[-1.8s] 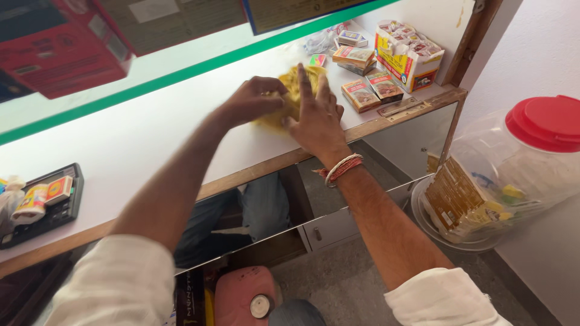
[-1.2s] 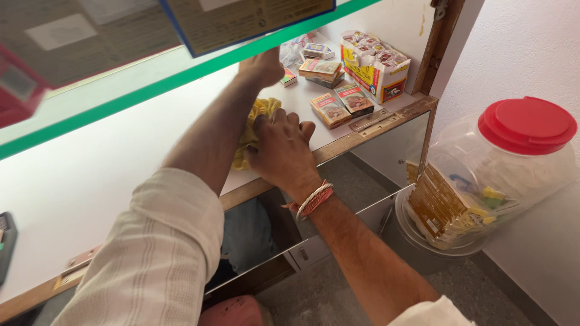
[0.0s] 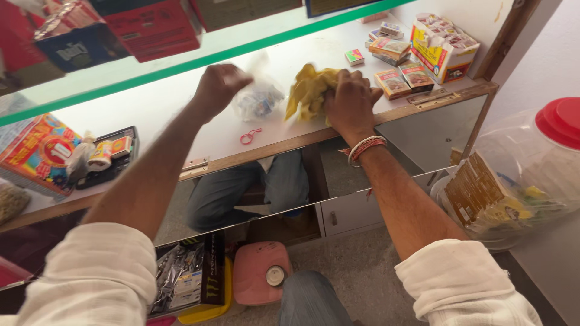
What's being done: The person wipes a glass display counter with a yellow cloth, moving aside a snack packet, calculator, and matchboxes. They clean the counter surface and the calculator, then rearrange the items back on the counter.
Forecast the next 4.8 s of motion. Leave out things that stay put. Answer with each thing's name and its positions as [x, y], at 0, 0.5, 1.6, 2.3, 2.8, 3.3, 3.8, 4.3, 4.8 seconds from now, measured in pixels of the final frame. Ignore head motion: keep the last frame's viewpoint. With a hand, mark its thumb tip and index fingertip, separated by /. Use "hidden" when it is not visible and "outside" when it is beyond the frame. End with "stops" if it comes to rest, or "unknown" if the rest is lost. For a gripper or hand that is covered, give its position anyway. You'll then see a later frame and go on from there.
yellow cloth: [311, 91] [285, 84] [254, 173] [294, 104] [289, 104] [296, 97] [294, 98] [295, 98] [290, 99]
small clear plastic bag: [256, 95] [249, 100] [202, 133] [135, 105] [115, 114] stops
red rubber band: [249, 137] [249, 137] [249, 137] [249, 137] [249, 137] [249, 137] [225, 142] hidden hidden
left hand: [248, 82]/[243, 82] [235, 79]/[234, 68] [184, 116]/[190, 100] [109, 63]/[97, 62] [91, 73]/[74, 76] [227, 127]/[230, 117] [230, 146]/[228, 141] [195, 176]/[190, 178] [225, 131]/[227, 122]
right hand: [331, 92]/[341, 81] [307, 105]/[315, 72] [269, 147]/[253, 152] [290, 120]/[301, 100] [288, 116]/[298, 97] [294, 108]/[307, 92] [295, 109]/[308, 92] [293, 108]/[307, 89] [286, 111]/[301, 91]

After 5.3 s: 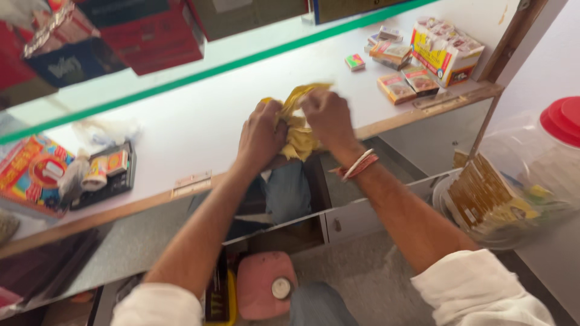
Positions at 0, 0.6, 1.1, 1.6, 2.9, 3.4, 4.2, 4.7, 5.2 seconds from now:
yellow cloth: [297, 122] [301, 128] [303, 129] [301, 129] [310, 129] [292, 123] stops
bunch of dark matchboxes: [387, 35] [387, 35] hidden hidden [318, 89] [292, 90] [110, 158] [120, 170] [131, 178]
left hand: [282, 121]/[280, 106] [282, 124]/[279, 109] [281, 125]/[278, 110] [283, 124]/[280, 109] [289, 124]/[287, 113] [293, 110]/[269, 71] [147, 155]/[124, 135] [156, 174]/[135, 151] [165, 178]/[155, 159]
right hand: [302, 99]/[306, 104] [324, 89]/[331, 86] [359, 24]/[364, 16] [338, 63]/[334, 47] [311, 97]/[314, 82] [290, 87]/[282, 80] [180, 141]/[189, 137] [133, 117]/[152, 106] [221, 90]/[225, 76]

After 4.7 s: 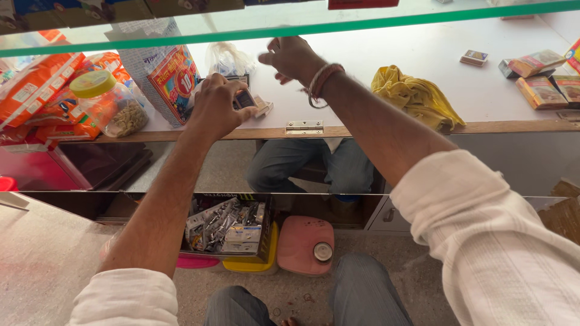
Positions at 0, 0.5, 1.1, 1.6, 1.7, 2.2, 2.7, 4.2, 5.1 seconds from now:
bunch of dark matchboxes: [245, 100] [249, 112] stops
single dark matchbox: [474, 58] [474, 58] [461, 65] [324, 89] [302, 85] [223, 75] hidden hidden hidden
left hand: [255, 115]/[243, 88] [262, 121]/[257, 101] [237, 94]/[237, 82] [254, 99]/[254, 86] [250, 98]/[250, 85] [231, 85]/[209, 63] [224, 78]/[215, 61] [449, 1]/outside [439, 0]/outside
right hand: [255, 55]/[269, 49] [343, 51]/[350, 37] [444, 71]/[450, 52] [328, 96]/[323, 72] [295, 90]/[295, 69] [230, 79]/[239, 71] [362, 53]/[371, 39] [449, 91]/[460, 74] [452, 91]/[461, 85]

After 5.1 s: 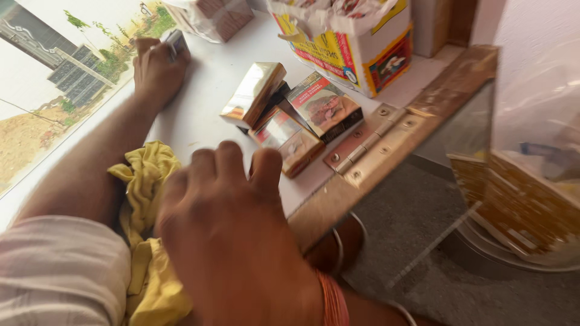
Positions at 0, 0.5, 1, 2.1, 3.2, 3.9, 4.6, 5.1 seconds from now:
yellow cloth: [150, 222] [150, 222] [150, 222] [150, 222] [150, 222] [188, 208] [184, 240] [172, 242]
pair of dark matchboxes: [175, 43] [118, 153] outside outside outside outside stops
small clear plastic box: hidden [107, 169] outside outside outside outside stops
left hand: [187, 52]/[175, 52] [138, 169]/[145, 160] outside/[44, 273] [19, 315]/[60, 290] outside [132, 292]/[113, 264] [220, 73]/[207, 36] [201, 62]/[199, 54]
right hand: [187, 210]/[199, 184] [224, 174]/[234, 156] outside outside/[39, 315] outside [213, 192]/[199, 172] [194, 240]/[198, 211] [185, 239]/[186, 219]

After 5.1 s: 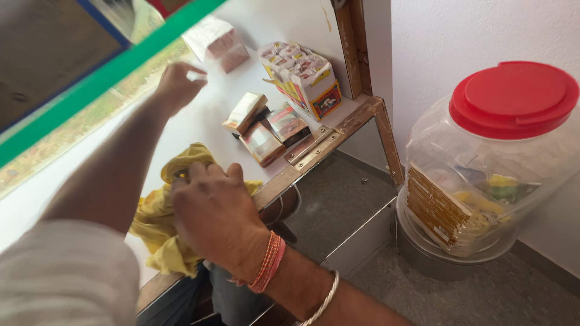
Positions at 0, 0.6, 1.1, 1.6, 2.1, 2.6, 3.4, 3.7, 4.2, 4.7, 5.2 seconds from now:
yellow cloth: [177, 210] [179, 205] [180, 200] [195, 193] [205, 185] [213, 180] [217, 178] [217, 179] [218, 180] [213, 187] [206, 191]
long pink wrapped pack: [217, 43] [217, 43] [144, 141] [131, 168] [81, 232] [32, 261] [60, 274] [26, 304] [0, 271] [1, 260] [2, 272]
left hand: [204, 83]/[204, 77] [221, 74]/[215, 63] [94, 150]/[93, 171] [148, 179]/[125, 147] [132, 224]/[108, 165] [106, 244]/[93, 190] [123, 204]/[95, 181] [108, 251]/[82, 214] [45, 198]/[30, 175] [16, 184]/outside [39, 180]/outside
right hand: [185, 211]/[187, 197] [188, 208]/[199, 189] [199, 194]/[207, 177] [211, 187]/[219, 159] [222, 170]/[222, 145] [233, 158]/[222, 143] [234, 154]/[224, 141] [235, 154]/[224, 140] [238, 155]/[228, 142] [236, 161]/[225, 148] [231, 162]/[219, 147]

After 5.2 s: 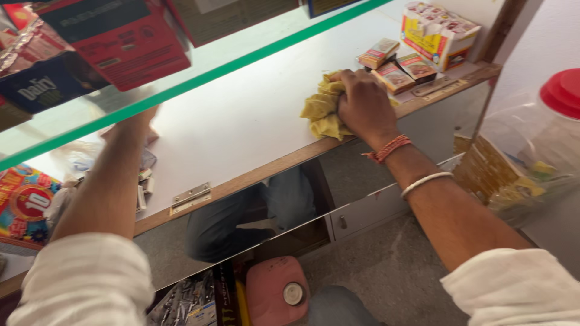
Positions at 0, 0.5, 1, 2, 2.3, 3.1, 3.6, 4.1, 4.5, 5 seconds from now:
yellow cloth: [324, 109] [323, 103] [277, 116] [290, 118] [289, 129] [236, 184] [226, 190] [223, 189] [243, 209] [231, 232]
long pink wrapped pack: [140, 131] [126, 127] stops
yellow and white carton of packets: [440, 35] [440, 35] [440, 35] [445, 19] [360, 92] [229, 189] [251, 205] [236, 194] [225, 194] [250, 184]
left hand: [163, 70]/[133, 58] [314, 83]/[317, 69] [279, 131]/[272, 106] [284, 118]/[267, 98] [245, 128]/[264, 110] [209, 173]/[223, 154] [273, 205]/[253, 173] [185, 177]/[182, 164] [207, 180]/[202, 165] [167, 182]/[212, 156]
right hand: [344, 93]/[338, 78] [331, 89]/[339, 64] [324, 92]/[334, 77] [457, 33]/[474, 8] [388, 113]/[410, 80] [258, 217]/[275, 175] [271, 197]/[268, 169] [263, 210]/[282, 163] [241, 221]/[273, 179] [275, 170]/[276, 139]

